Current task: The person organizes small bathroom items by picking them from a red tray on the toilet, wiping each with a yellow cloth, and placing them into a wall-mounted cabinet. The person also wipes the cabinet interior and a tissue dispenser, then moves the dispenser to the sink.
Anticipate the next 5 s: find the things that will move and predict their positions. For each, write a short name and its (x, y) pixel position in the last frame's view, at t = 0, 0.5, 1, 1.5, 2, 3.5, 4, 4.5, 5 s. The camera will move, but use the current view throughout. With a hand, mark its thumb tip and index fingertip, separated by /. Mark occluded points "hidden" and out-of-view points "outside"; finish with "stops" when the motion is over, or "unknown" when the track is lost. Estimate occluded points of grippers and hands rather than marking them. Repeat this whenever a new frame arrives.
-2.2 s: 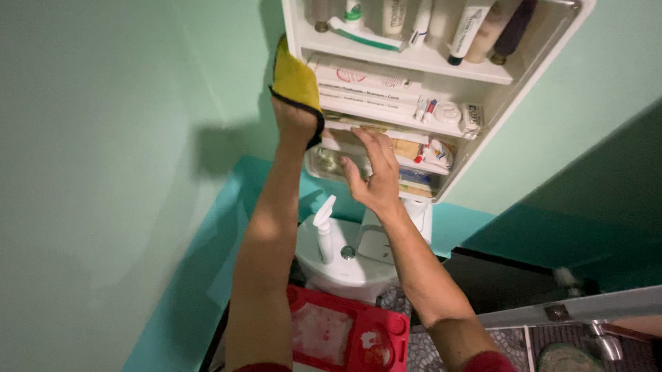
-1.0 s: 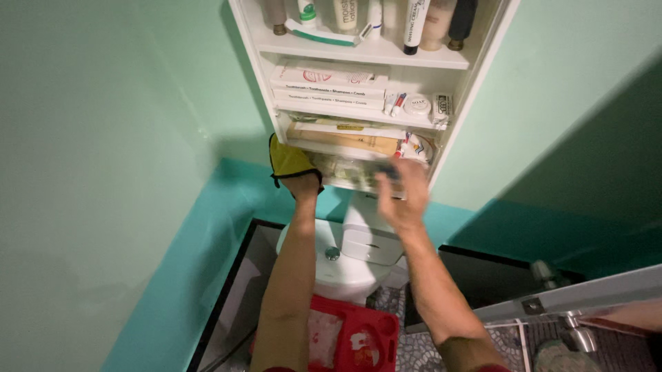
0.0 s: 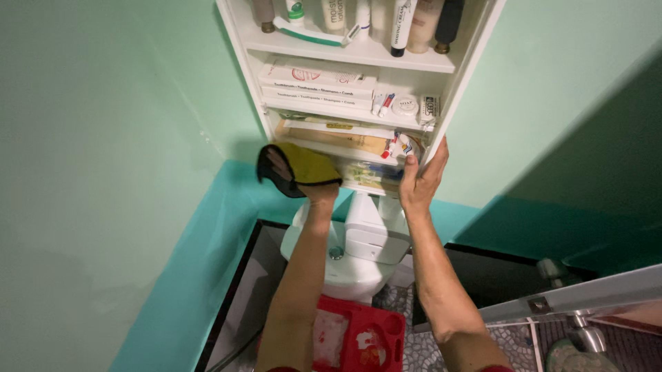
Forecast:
yellow cloth with black trim: (300, 167) (323, 131) (346, 68) (287, 91) (323, 158) (291, 118) (338, 165) (363, 180) (328, 203)
left hand: (318, 162)/(307, 148) (361, 125)/(309, 100) (390, 73)/(362, 20) (321, 79)/(259, 49) (357, 155)/(348, 140) (308, 96)/(260, 77) (372, 159)/(352, 143) (394, 187)/(384, 168) (348, 200)/(326, 176)
right hand: (411, 154)/(441, 135) (410, 156)/(440, 136) (410, 154)/(439, 135) (408, 156)/(438, 136) (409, 154)/(439, 135) (414, 174)/(436, 136) (416, 176)/(437, 134) (420, 176)/(438, 134) (417, 171)/(441, 132)

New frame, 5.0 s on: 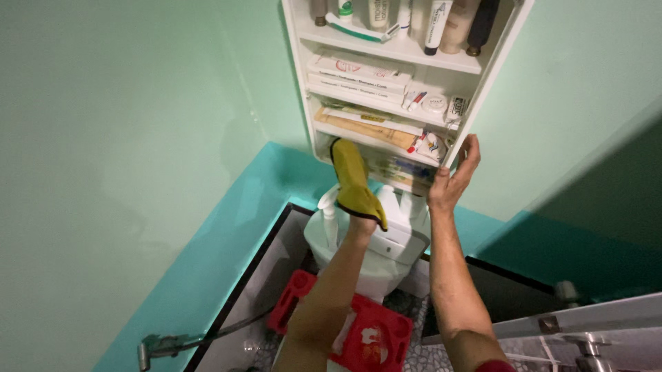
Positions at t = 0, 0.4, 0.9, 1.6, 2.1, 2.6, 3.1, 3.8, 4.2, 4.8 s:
yellow cloth with black trim: (355, 184) (325, 202) (341, 323) (358, 350) (373, 337) (366, 255) (367, 250) (368, 259) stops
toilet paper roll: (412, 207) (412, 207) (412, 207) (412, 207) (412, 207) (412, 207) (412, 207) (454, 212) (449, 243) (448, 247)
left hand: (374, 186)/(357, 161) (336, 198)/(330, 171) (335, 324)/(345, 309) (298, 342)/(314, 338) (362, 343)/(364, 323) (369, 263)/(352, 242) (378, 260)/(355, 240) (396, 236)/(367, 202) (398, 238)/(379, 201) (397, 239)/(380, 201)
right hand: (444, 168)/(474, 137) (455, 206)/(496, 175) (364, 353)/(356, 323) (380, 357)/(378, 350) (377, 343)/(380, 332) (407, 287)/(415, 275) (419, 218)/(457, 197) (451, 209)/(468, 200) (449, 239)/(453, 228) (448, 244)/(451, 232)

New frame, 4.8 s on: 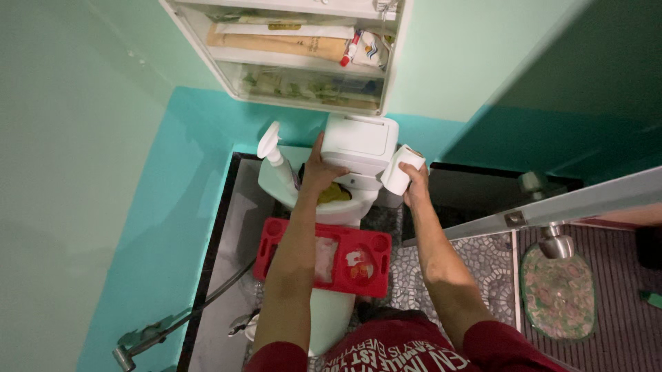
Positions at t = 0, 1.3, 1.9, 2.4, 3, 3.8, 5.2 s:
white tissue dispenser box: (358, 150) (367, 156) (371, 184) (340, 251) (236, 353) outside outside
toilet paper roll: (402, 169) (414, 184) (418, 219) (400, 285) (321, 339) outside outside
left hand: (348, 172)/(321, 132) (353, 187)/(339, 157) (349, 219)/(339, 189) (315, 309)/(298, 268) outside outside outside
right hand: (402, 164)/(405, 149) (412, 171)/(405, 165) (417, 210)/(411, 196) (397, 282)/(389, 257) (311, 340)/(298, 321) outside outside

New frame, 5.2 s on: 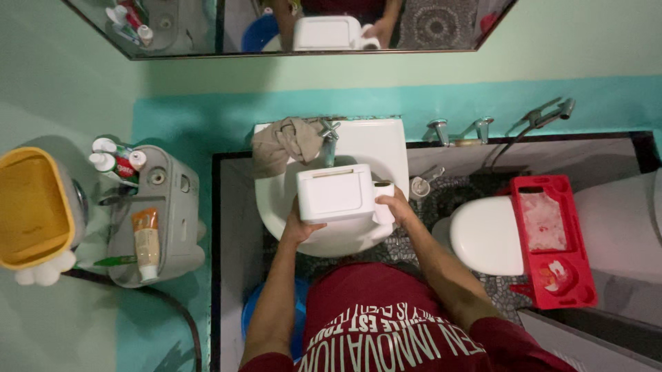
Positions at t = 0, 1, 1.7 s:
toilet paper roll: (384, 204) (391, 137) hidden
left hand: (328, 225)/(310, 186) (323, 218)/(295, 166) (440, 168)/(419, 141)
right hand: (376, 198)/(372, 183) (379, 146)/(399, 124) (409, 165)/(445, 143)

